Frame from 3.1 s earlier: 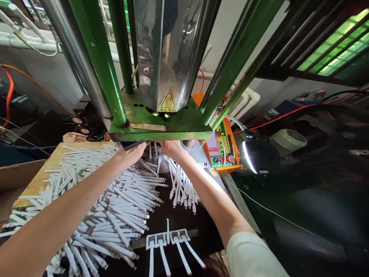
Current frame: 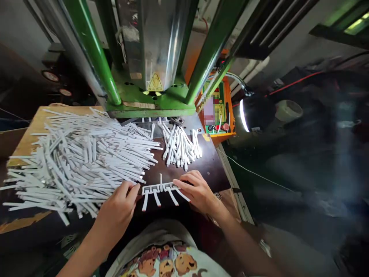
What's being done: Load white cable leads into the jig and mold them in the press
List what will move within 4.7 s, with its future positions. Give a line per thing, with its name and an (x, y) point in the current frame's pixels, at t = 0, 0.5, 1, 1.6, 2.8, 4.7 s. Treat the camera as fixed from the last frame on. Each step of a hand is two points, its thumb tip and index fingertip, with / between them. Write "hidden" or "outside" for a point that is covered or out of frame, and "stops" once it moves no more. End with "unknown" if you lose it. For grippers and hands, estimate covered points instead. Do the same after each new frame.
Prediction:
slotted metal jig bar: (159, 187) (169, 187) (168, 187) (168, 188) (168, 188) (161, 191)
branched white plastic runner: (160, 185) (160, 169) (245, 195) hidden hidden hidden
white cable lead: (145, 201) (148, 201) (153, 202) (161, 170) hidden hidden
white cable lead: (157, 199) (161, 196) (166, 199) (167, 170) hidden hidden
white cable lead: (172, 197) (178, 196) (182, 196) (201, 162) hidden hidden
white cable lead: (182, 195) (191, 194) (193, 194) (207, 153) hidden hidden
white cable lead: hidden hidden hidden hidden (104, 176) (169, 201)
white cable lead: hidden hidden hidden hidden (179, 169) (184, 198)
left hand: (131, 196)/(139, 188) (141, 191)/(148, 190) (149, 194)/(152, 188) (168, 176)/(167, 181) (113, 150)/(109, 143) (141, 190)/(150, 186)
right hand: (178, 188)/(171, 184) (169, 151)/(160, 155) (262, 191)/(259, 186) (203, 158)/(201, 168) (178, 170)/(175, 171) (183, 188)/(181, 190)

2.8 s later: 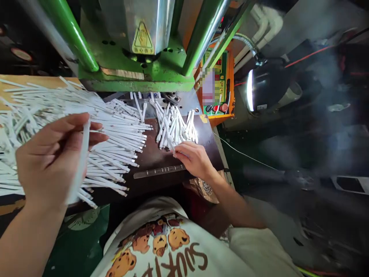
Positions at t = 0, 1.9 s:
white cable lead: (81, 160) (164, 182)
white cable lead: (175, 150) (179, 179)
left hand: (91, 129)/(85, 119) (134, 172)/(142, 169)
right hand: (173, 151)/(170, 152) (178, 170)/(177, 171)

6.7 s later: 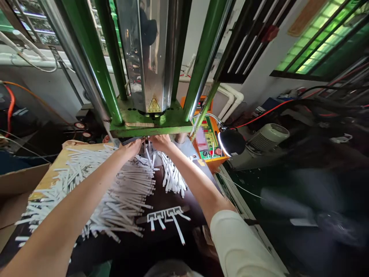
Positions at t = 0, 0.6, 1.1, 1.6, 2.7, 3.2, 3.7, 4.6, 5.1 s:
slotted metal jig bar: (163, 215) (163, 215) (163, 215) (163, 215) (168, 211) (172, 212) (176, 213) (170, 214) (170, 214)
branched white plastic runner: (164, 212) (164, 212) (164, 212) (164, 212) (170, 210) (241, 198) hidden hidden hidden
white cable lead: (152, 224) (152, 224) (152, 224) (152, 224) (160, 224) (165, 227) (171, 230) hidden hidden
white cable lead: (161, 222) (161, 222) (161, 222) (161, 222) (169, 222) (173, 222) (177, 222) hidden hidden
white cable lead: (178, 229) (178, 229) (178, 229) (178, 229) (185, 226) (188, 227) (191, 228) hidden hidden
white cable lead: (184, 216) (184, 216) (184, 216) (184, 216) (191, 211) (194, 213) (197, 215) hidden hidden
right hand: (153, 138)/(150, 139) (205, 222)/(199, 207) (211, 210)/(198, 201) (209, 210)/(198, 202) (181, 197)/(176, 204) (242, 188)/(235, 184) (195, 217)/(191, 210) (171, 165)/(170, 166) (153, 167)/(150, 170)

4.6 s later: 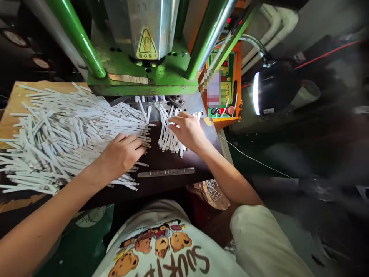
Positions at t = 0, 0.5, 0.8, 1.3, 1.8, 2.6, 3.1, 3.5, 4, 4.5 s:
slotted metal jig bar: (149, 74) (149, 74) (149, 74) (149, 74) (149, 74) (149, 74) (149, 74) (149, 74) (154, 82) (158, 89)
branched white plastic runner: hidden hidden hidden hidden hidden hidden hidden (147, 74) (154, 81) (160, 88)
white cable lead: (137, 96) (137, 96) (137, 96) (137, 96) (137, 96) (137, 96) (137, 96) (137, 96) (141, 97) (144, 99)
white cable lead: (144, 95) (144, 95) (144, 95) (144, 95) (144, 95) (144, 95) (144, 95) (144, 95) (149, 96) (155, 98)
white cable lead: (157, 95) (157, 95) (157, 95) (157, 95) (157, 95) (157, 95) (157, 95) (157, 95) (165, 96) (172, 97)
white cable lead: (164, 95) (164, 95) (164, 95) (164, 95) (164, 95) (164, 95) (164, 95) (164, 95) (174, 96) (183, 97)
white cable lead: hidden (115, 139) (98, 192) (147, 192) (166, 189) (164, 185) stops
white cable lead: hidden hidden (167, 154) (181, 171) (187, 197) (182, 188) stops
white cable lead: hidden hidden hidden hidden hidden hidden (124, 183) (157, 192) (158, 187) (158, 187)
white cable lead: hidden hidden hidden hidden hidden hidden (199, 167) (191, 179) stops
left hand: (138, 150)/(138, 156) (111, 146)/(119, 144) (118, 163)/(118, 155) (154, 179)/(161, 175) (161, 178)/(165, 175) (127, 148)/(130, 148) (138, 176)/(145, 173) (153, 179)/(158, 177) unknown
right hand: (171, 122)/(171, 123) (148, 123)/(144, 125) (177, 170)/(169, 157) (190, 166)/(186, 166) (180, 178)/(173, 178) (148, 146)/(144, 145) (183, 170)/(182, 171) (182, 172)/(179, 174) unknown

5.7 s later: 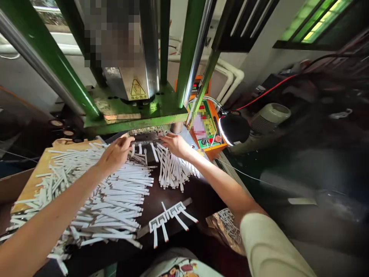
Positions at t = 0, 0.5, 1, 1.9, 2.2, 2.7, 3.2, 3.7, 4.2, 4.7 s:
slotted metal jig bar: (165, 218) (165, 218) (165, 218) (165, 218) (165, 218) (165, 218) (165, 218) (165, 218) (164, 211) (169, 207)
slotted metal jig bar: (147, 141) hidden hidden (145, 127) (145, 127) (145, 127) hidden hidden hidden hidden
branched white plastic runner: (166, 214) (166, 214) (166, 214) (166, 214) (166, 214) (166, 214) (166, 214) (166, 214) (166, 208) (189, 178)
white cable lead: (155, 237) (155, 237) (155, 237) (155, 237) (155, 237) (155, 237) (155, 237) (155, 237) (155, 230) (154, 220)
white cable lead: (164, 232) (164, 232) (164, 232) (164, 232) (164, 232) (164, 232) (164, 232) (164, 232) (165, 226) (164, 216)
white cable lead: (181, 222) (181, 222) (181, 222) (181, 222) (181, 222) (181, 222) (181, 222) (181, 222) (182, 217) (182, 212)
white cable lead: (190, 216) (190, 216) (190, 216) (190, 216) (190, 216) (190, 216) (190, 216) (190, 216) (190, 211) (191, 209)
white cable lead: (140, 148) (142, 142) (143, 137) (142, 142) stops
white cable lead: (155, 152) (153, 144) (152, 136) (152, 140) stops
white cable lead: (133, 150) (137, 145) (140, 139) (136, 143) stops

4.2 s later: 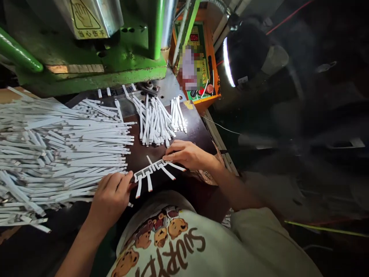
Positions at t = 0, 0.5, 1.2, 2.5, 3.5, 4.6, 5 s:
slotted metal jig bar: (149, 168) (154, 164) (158, 166) (147, 170) (155, 167) (147, 169) (146, 169)
branched white plastic runner: (151, 166) (175, 134) hidden hidden hidden hidden hidden
white cable lead: (139, 188) (138, 178) (149, 178) hidden hidden hidden hidden
white cable lead: (149, 182) (148, 174) (154, 179) hidden hidden hidden hidden
white cable lead: (176, 166) (177, 164) (175, 174) hidden hidden hidden hidden
white cable lead: hidden hidden hidden (56, 194) (156, 173) (153, 178) (153, 178)
white cable lead: hidden hidden hidden (170, 152) (172, 175) (169, 178) (169, 178)
left hand: (129, 181)/(133, 174) (131, 177)/(135, 169) (146, 173)/(156, 171) (83, 155)/(75, 143) (144, 171)/(147, 167) unknown
right hand: (170, 159)/(164, 163) (186, 115)/(177, 114) (168, 166)/(161, 164) (163, 156)/(161, 157) (166, 167)/(161, 166) (170, 163)/(167, 164) (165, 164)/(163, 166)

